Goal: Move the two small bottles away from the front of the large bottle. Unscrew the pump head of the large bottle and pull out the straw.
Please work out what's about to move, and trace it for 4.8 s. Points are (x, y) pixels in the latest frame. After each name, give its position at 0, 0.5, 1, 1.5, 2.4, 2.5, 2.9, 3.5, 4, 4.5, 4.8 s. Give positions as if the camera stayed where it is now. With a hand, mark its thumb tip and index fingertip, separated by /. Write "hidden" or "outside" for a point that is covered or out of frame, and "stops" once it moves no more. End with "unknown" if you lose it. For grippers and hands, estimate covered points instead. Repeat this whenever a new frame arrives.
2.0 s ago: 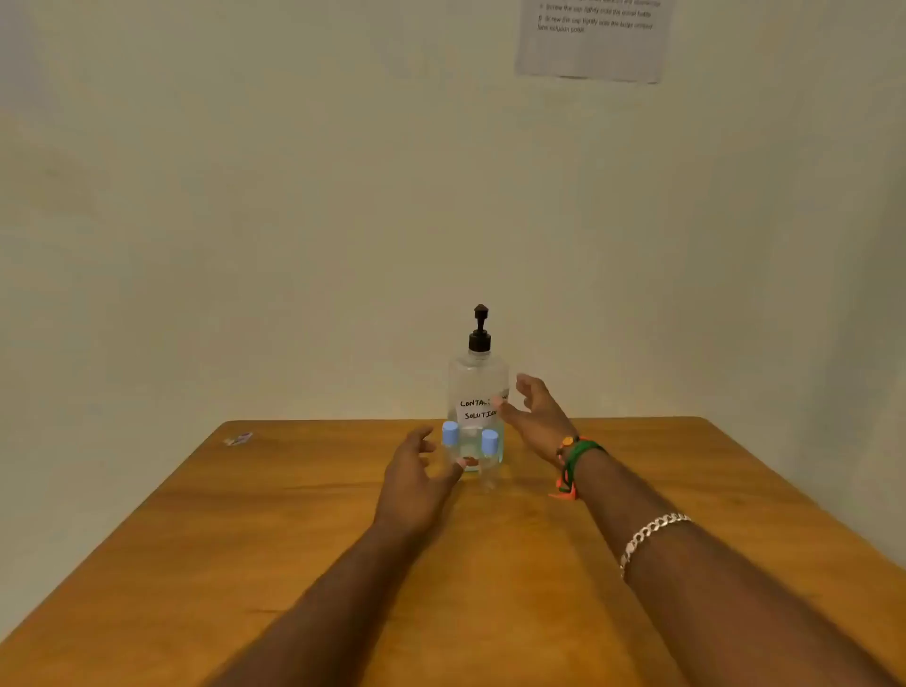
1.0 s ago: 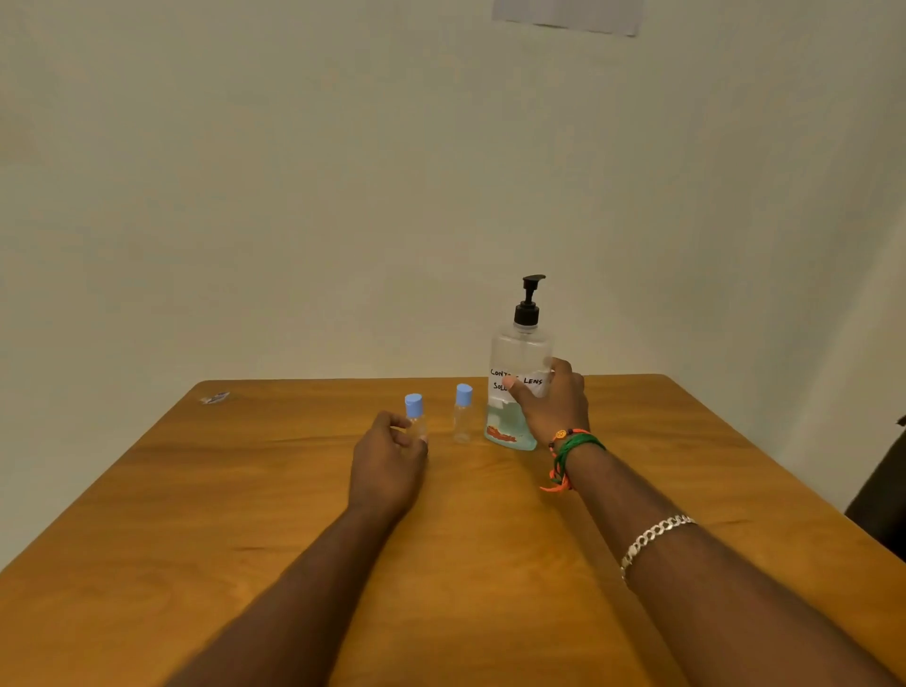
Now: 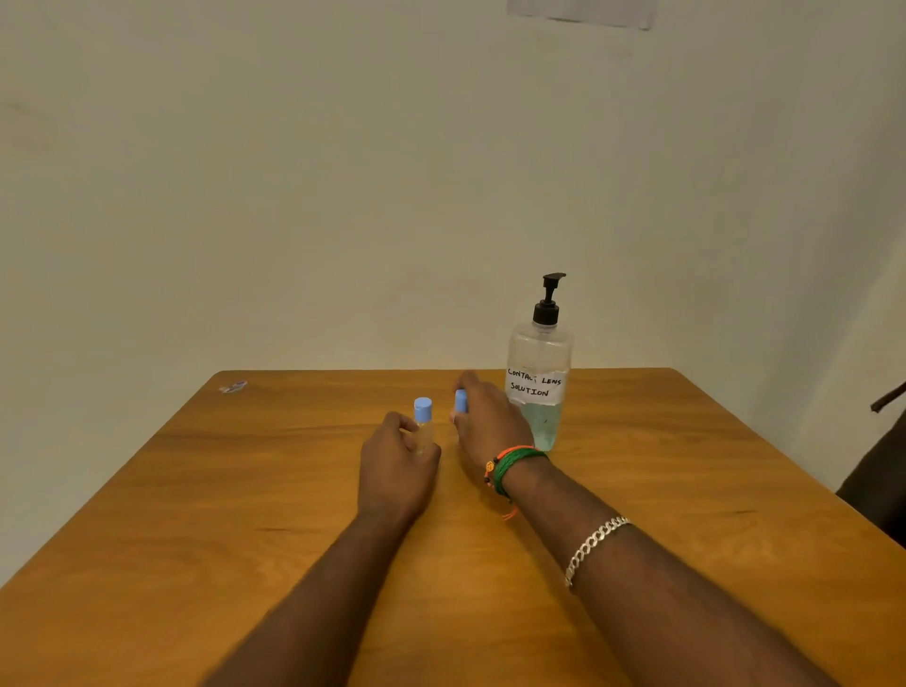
large clear labeled solution bottle: (538, 387) (538, 387) (538, 387) (538, 387) (546, 420) (548, 425) (558, 426) stops
black pump head with straw: (546, 310) (546, 310) (546, 310) (546, 310) (549, 327) (547, 332) (560, 333) (566, 334) stops
small clear bottle: (423, 436) (406, 456) (404, 457) (412, 455) stops
small clear bottle: (460, 426) (443, 449) stops
small blue cap: (423, 409) (405, 427) stops
small blue cap: (460, 401) (446, 421) stops
left hand: (428, 444)/(419, 430) (413, 464)/(401, 450) (422, 465)/(393, 433) (421, 454)/(377, 400) (565, 341)/(557, 337) (576, 343)/(547, 338) (573, 347)/(557, 337) (613, 340)/(565, 329) (615, 340)/(568, 320) (587, 340)/(575, 328) (601, 342)/(557, 325)
right hand: (454, 414)/(458, 394) (433, 434)/(445, 412) (426, 434)/(449, 401) (529, 370)/(584, 344) (546, 410)/(572, 377) (542, 414)/(574, 380) (553, 417)/(584, 378) (558, 420)/(590, 382) stops

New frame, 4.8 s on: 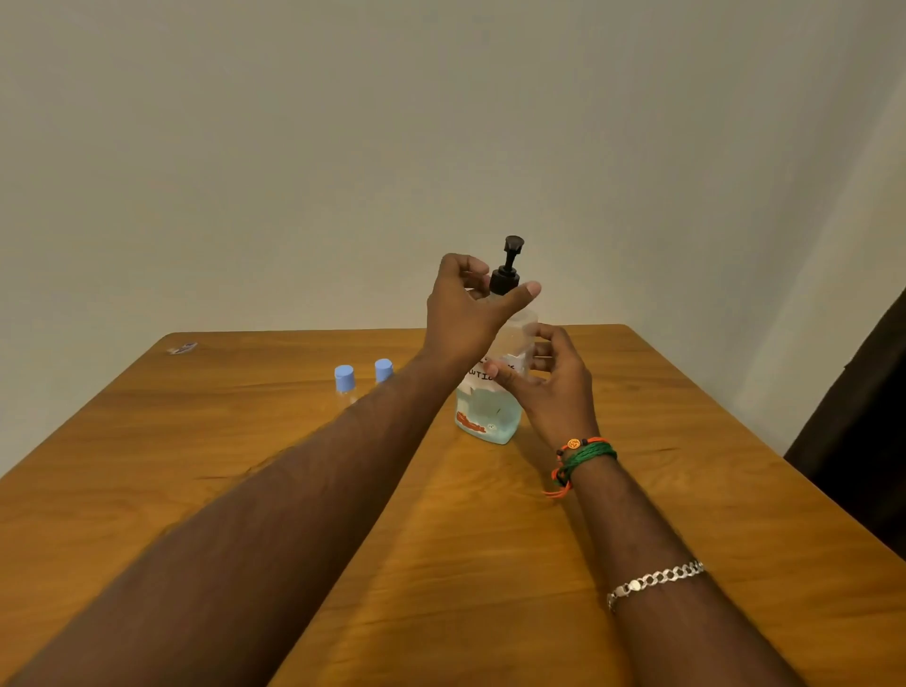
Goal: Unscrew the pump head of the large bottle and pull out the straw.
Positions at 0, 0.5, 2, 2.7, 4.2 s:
black pump head with straw: (504, 279) (505, 274) (347, 254) (309, 376) (321, 367)
left hand: (529, 287)/(490, 273) (518, 278)/(508, 277) (343, 247)/(345, 264) (304, 364)/(294, 386) (312, 387)/(321, 377)

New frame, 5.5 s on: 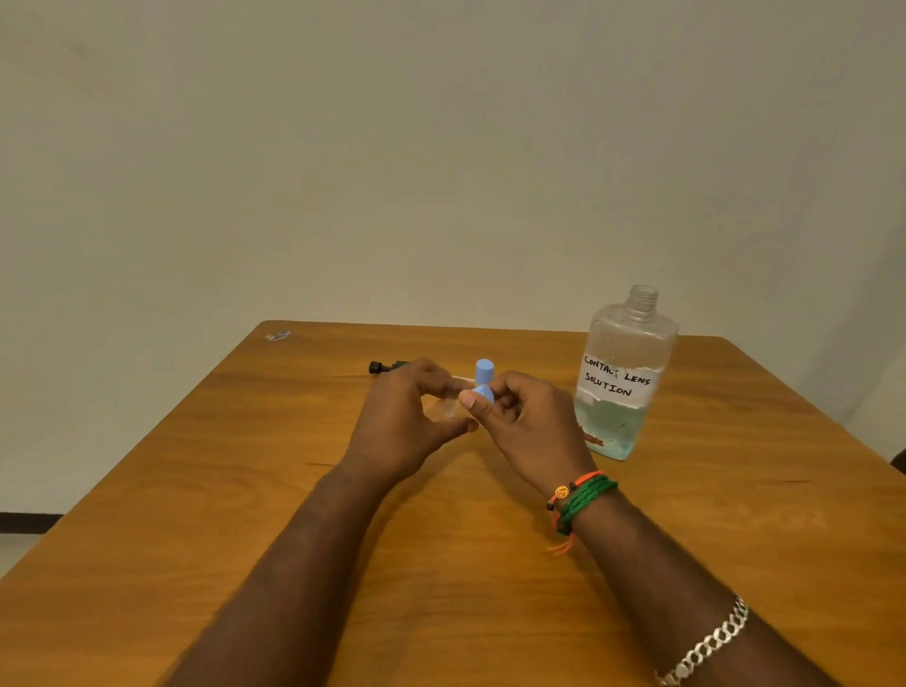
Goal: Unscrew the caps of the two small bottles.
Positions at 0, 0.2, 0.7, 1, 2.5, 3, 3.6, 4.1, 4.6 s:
small clear bottle: (483, 402) (483, 402) (483, 402) (483, 402) (483, 402) (483, 402) (492, 410) stops
small blue cap: (483, 395) (484, 401) (488, 405) (494, 409) (470, 436) (469, 445) (477, 439) stops
small blue cap: (484, 371) (484, 371) (484, 371) (484, 371) (484, 371) (484, 371) (504, 387) (532, 393) (533, 399)
left hand: (478, 421)/(474, 386) (483, 431)/(482, 396) (485, 429)/(485, 395) (487, 437)/(486, 406) (451, 428)/(439, 401) (451, 435)/(435, 402) (446, 373)/(437, 341) (527, 421)/(513, 374) (526, 424)/(518, 383)
right hand: (466, 392)/(479, 403) (476, 405)/(483, 400) (480, 416)/(485, 385) (483, 412)/(487, 387) (466, 444)/(471, 426) (471, 432)/(492, 422) (502, 393)/(488, 378) (528, 391)/(532, 381) (537, 406)/(541, 375)

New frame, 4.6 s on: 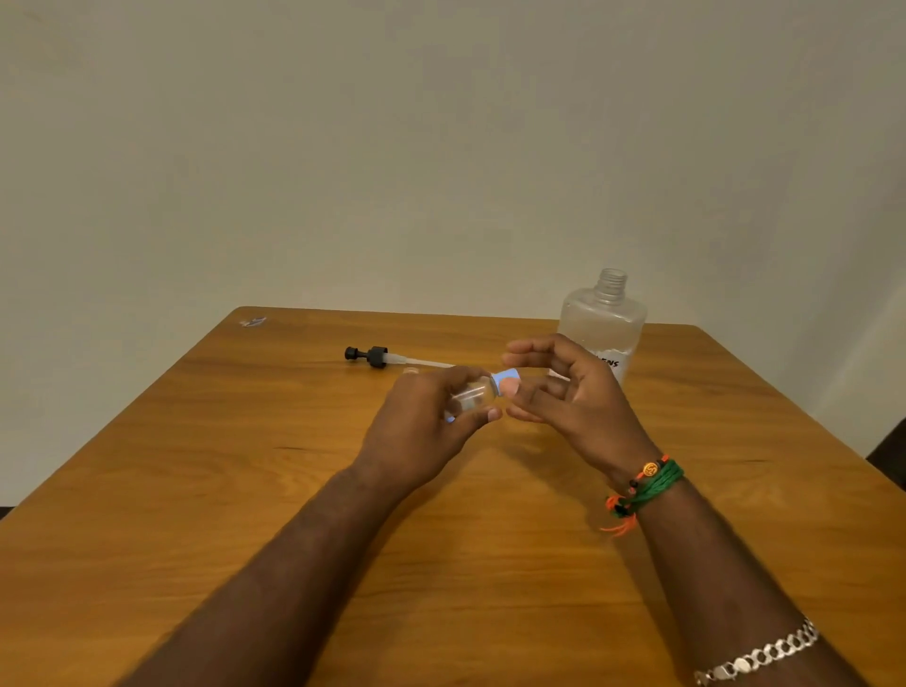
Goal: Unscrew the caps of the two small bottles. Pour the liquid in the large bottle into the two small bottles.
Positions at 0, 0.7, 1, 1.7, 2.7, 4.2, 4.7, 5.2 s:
small clear bottle: (411, 371) (411, 371) (411, 371) (411, 371) (411, 371) (411, 371) (409, 400) (441, 395)
small clear bottle: (471, 395) (474, 397) (477, 394) (468, 367) (485, 369) (477, 392) stops
small blue cap: (505, 381) (510, 384) (514, 382) (530, 372) (508, 409) stops
left hand: (498, 405)/(491, 365) (499, 411)/(491, 369) (505, 401)/(490, 374) (486, 366)/(477, 368) (496, 364)/(490, 349) (418, 396)/(385, 348) (424, 393)/(405, 371) (481, 392)/(465, 363)
right hand: (507, 386)/(513, 357) (504, 394)/(501, 370) (508, 393)/(507, 370) (521, 380)/(516, 341) (502, 416)/(512, 404) (593, 338)/(598, 352) (564, 359)/(616, 326) (578, 349)/(617, 316)

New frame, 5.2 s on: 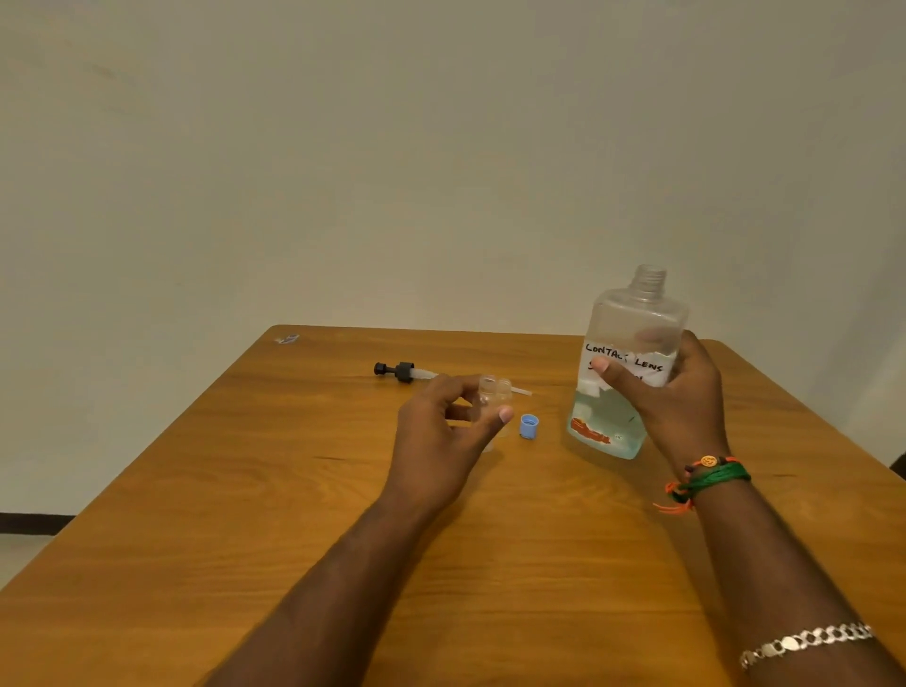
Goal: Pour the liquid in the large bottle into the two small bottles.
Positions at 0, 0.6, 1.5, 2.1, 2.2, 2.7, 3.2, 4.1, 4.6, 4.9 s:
large clear labeled solution bottle: (628, 368) (609, 405) (598, 391) (595, 387) (594, 385) (596, 385) stops
small clear bottle: (484, 402) (502, 407) (515, 420) (513, 420) (513, 421) (513, 421) stops
left hand: (506, 405)/(490, 377) (524, 415)/(511, 385) (535, 431)/(524, 407) stops
right hand: (600, 364)/(636, 333) (592, 445)/(609, 370) (606, 434)/(605, 351) (607, 426)/(597, 346) (606, 424)/(596, 347) (608, 421)/(596, 345) (609, 418)/(595, 345) (611, 414)/(593, 342) stops

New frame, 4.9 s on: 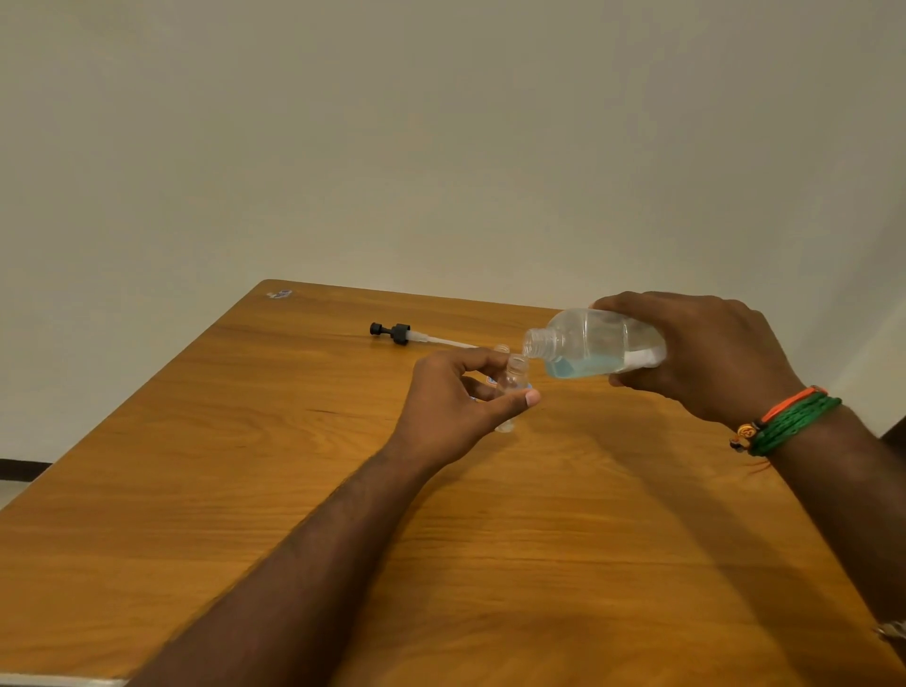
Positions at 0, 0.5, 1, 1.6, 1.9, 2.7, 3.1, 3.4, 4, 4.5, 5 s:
large clear labeled solution bottle: (599, 344) (598, 345) (598, 345) (599, 343) (598, 343) (597, 342) (597, 342) (594, 343) (621, 359) (633, 358) (637, 363)
small clear bottle: (512, 390) (512, 390) (511, 391) (511, 390) (510, 391) (510, 390) (510, 389) (508, 388) (439, 363) (429, 378) (429, 378)
left hand: (531, 393)/(518, 368) (532, 392)/(518, 369) (531, 394)/(518, 369) (530, 392)/(517, 369) (531, 391)/(515, 365) (531, 390)/(516, 363) (530, 390)/(515, 360) (529, 388)/(516, 361) (459, 359)/(442, 338) (445, 377)/(432, 355) (444, 381)/(427, 356)
right hand: (609, 377)/(598, 308) (610, 378)/(599, 308) (611, 379)/(598, 308) (610, 377)/(599, 308) (610, 378)/(597, 308) (609, 377)/(596, 307) (608, 378)/(595, 308) (602, 381)/(597, 306) (593, 365)/(629, 322) (603, 350)/(647, 330) (608, 356)/(654, 337)

